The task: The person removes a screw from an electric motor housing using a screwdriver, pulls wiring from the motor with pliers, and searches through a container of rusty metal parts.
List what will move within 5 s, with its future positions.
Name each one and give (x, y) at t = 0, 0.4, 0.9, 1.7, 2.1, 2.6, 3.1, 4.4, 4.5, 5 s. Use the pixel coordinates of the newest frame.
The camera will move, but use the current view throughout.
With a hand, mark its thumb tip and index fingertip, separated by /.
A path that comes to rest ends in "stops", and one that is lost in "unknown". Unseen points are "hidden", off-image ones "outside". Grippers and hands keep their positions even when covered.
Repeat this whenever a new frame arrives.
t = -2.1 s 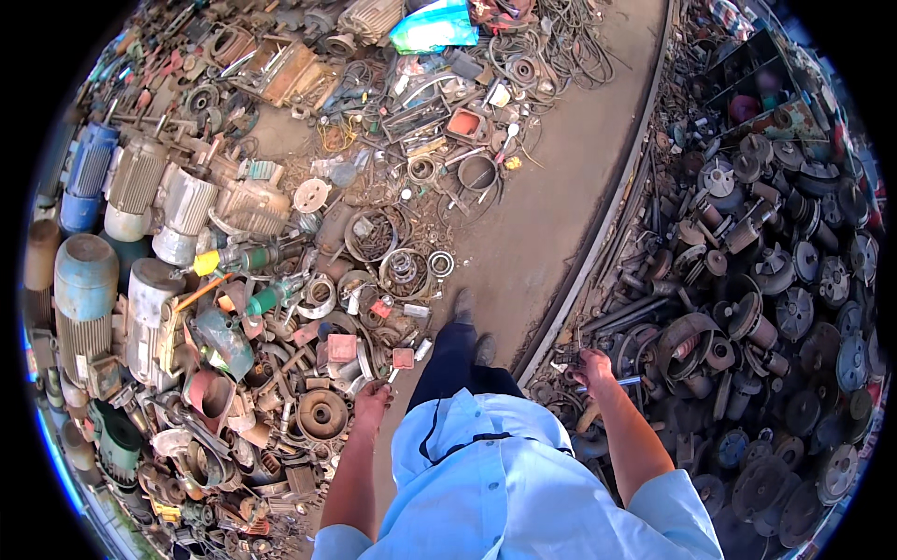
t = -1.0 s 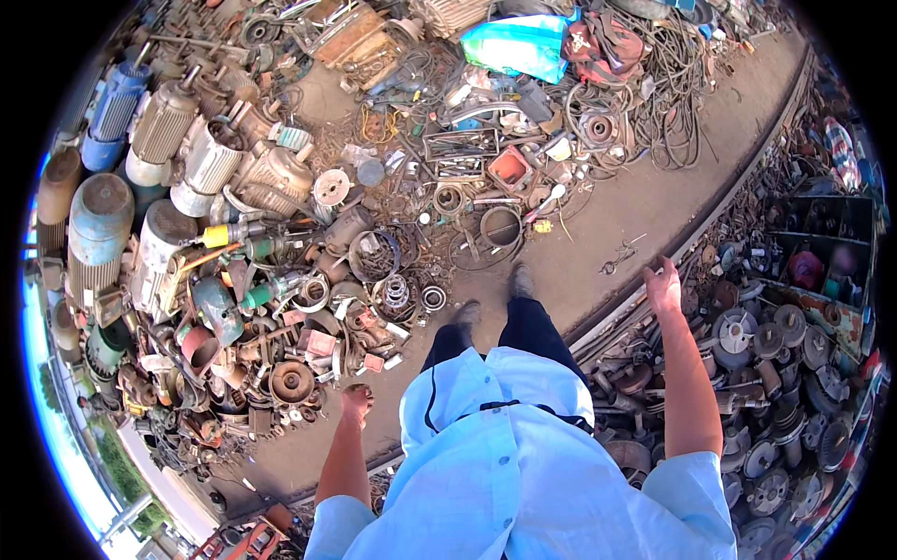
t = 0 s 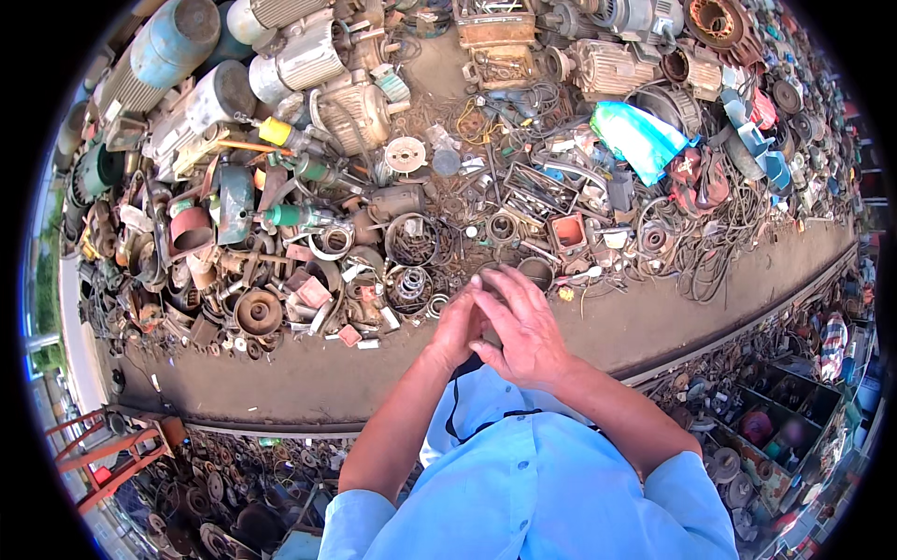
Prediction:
left hand: (464, 285)/(483, 282) (397, 274)/(440, 272) (319, 312)/(336, 308) (360, 309)/(372, 307) (364, 319)/(372, 318) (395, 356)/(397, 357) (427, 256)/(429, 259) (397, 184)/(397, 193) (395, 184)/(396, 193) (403, 197)/(404, 206)
right hand: (480, 345)/(481, 294) (547, 294)/(551, 275) (574, 341)/(576, 335) (580, 345)/(583, 339) (580, 323)/(580, 317) (596, 332)/(594, 330) (618, 314)/(614, 312) (598, 98)/(602, 95) (596, 94)/(601, 92) (591, 80)/(595, 76)

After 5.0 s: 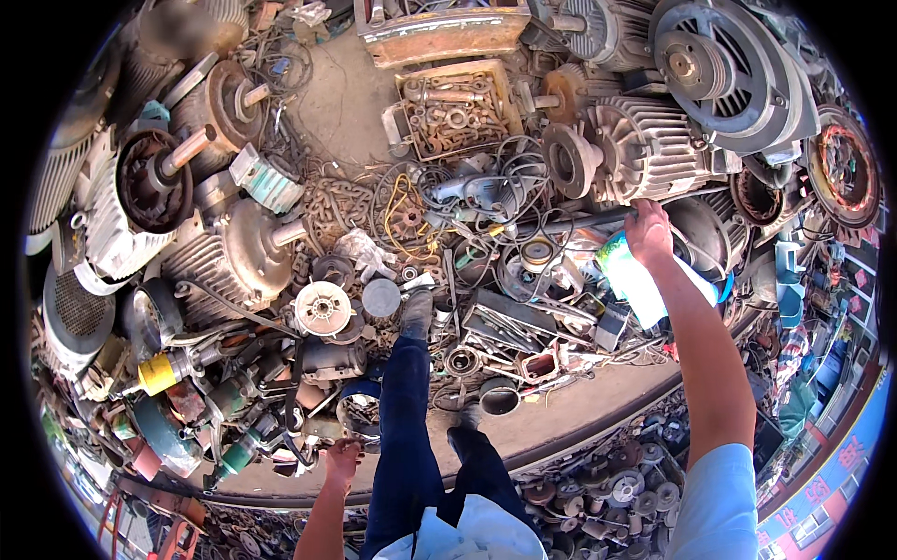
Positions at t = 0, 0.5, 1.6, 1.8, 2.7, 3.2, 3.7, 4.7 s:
rusty eye bolt: hidden hidden hidden hidden hidden hidden (412, 130) (464, 112)
left hand: (356, 443)/(358, 441) (351, 431)/(353, 430) (461, 154)/(449, 150) (467, 149)/(452, 146) (449, 144)/(440, 131) (431, 150)/(428, 148) (424, 155)/(422, 152) (463, 112)/(460, 110)
right hand: (628, 216)/(636, 201) (640, 152)/(646, 127) (644, 155)/(643, 132) stops

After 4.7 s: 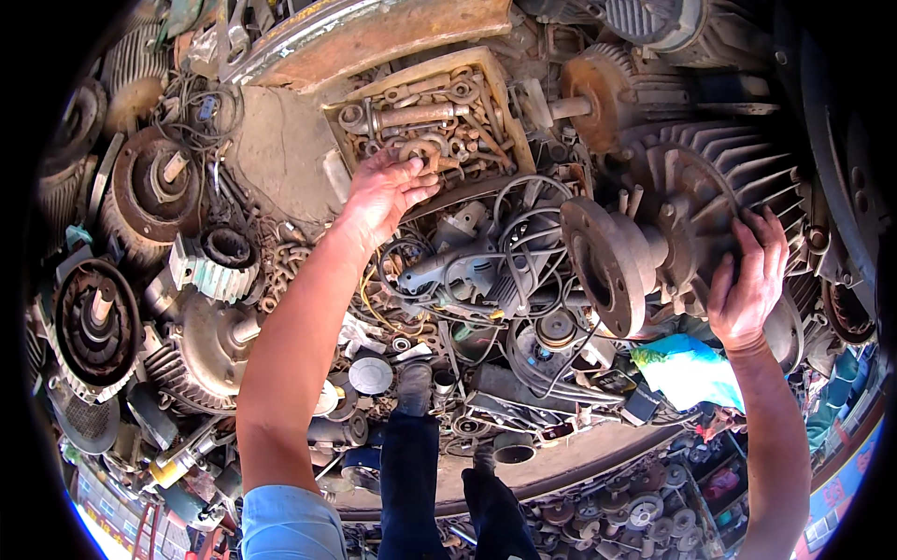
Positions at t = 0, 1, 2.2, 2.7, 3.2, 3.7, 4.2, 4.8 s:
rusty eye bolt: hidden hidden (401, 156) (408, 213) (434, 275) (417, 197) (421, 190) (426, 181)
left hand: (420, 159)/(416, 152) (402, 176)/(391, 166) (408, 160)/(400, 145) (400, 205)/(410, 201) (438, 248)/(444, 253) (397, 182)/(388, 169) (417, 185)/(404, 174) (402, 165)/(388, 161)

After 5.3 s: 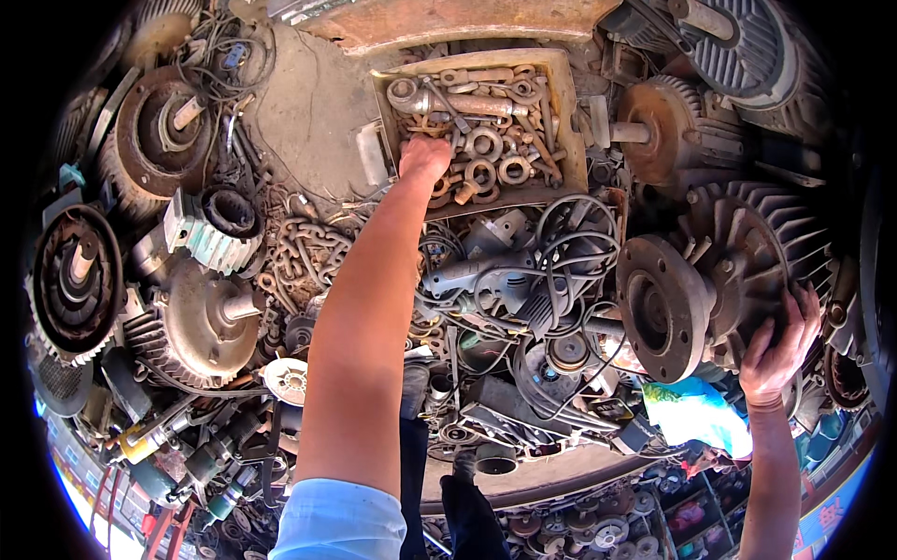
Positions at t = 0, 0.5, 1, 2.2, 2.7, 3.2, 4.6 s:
large rusty rod-end bolt: (461, 102) (461, 102) (461, 102) (461, 102) (461, 102) (450, 103) (508, 230)
rusty eye bolt: hidden hidden (447, 205) (460, 267) (463, 212) hidden hidden
left hand: (432, 145)/(423, 146) (432, 156)/(407, 149) (435, 215)/(432, 189) (461, 241)/(465, 242) (459, 203)/(459, 191) (401, 113)/(401, 92) (483, 284)/(466, 260)
right hand: (776, 314)/(789, 280) (773, 313)/(787, 278) (773, 312)/(788, 278) (775, 312)/(789, 277) (773, 312)/(788, 278) (770, 317)/(786, 284) (758, 302)/(777, 270)

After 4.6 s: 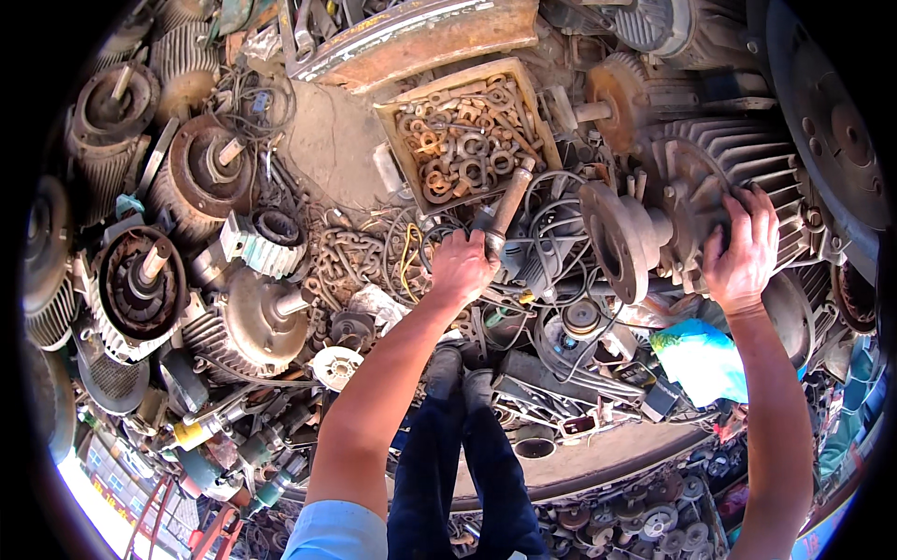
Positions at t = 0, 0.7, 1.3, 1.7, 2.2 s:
large rusty rod-end bolt: (506, 210) (484, 246) (476, 315) (421, 115) outside
left hand: (492, 257)/(477, 240) (485, 297)/(471, 279) (463, 365)/(454, 335) (389, 217)/(383, 168) (285, 17)/(277, 16)
right hand: (725, 229)/(731, 192) (718, 223)/(723, 190) (713, 236)/(720, 198) (720, 245)/(728, 209) (718, 249)/(727, 215)

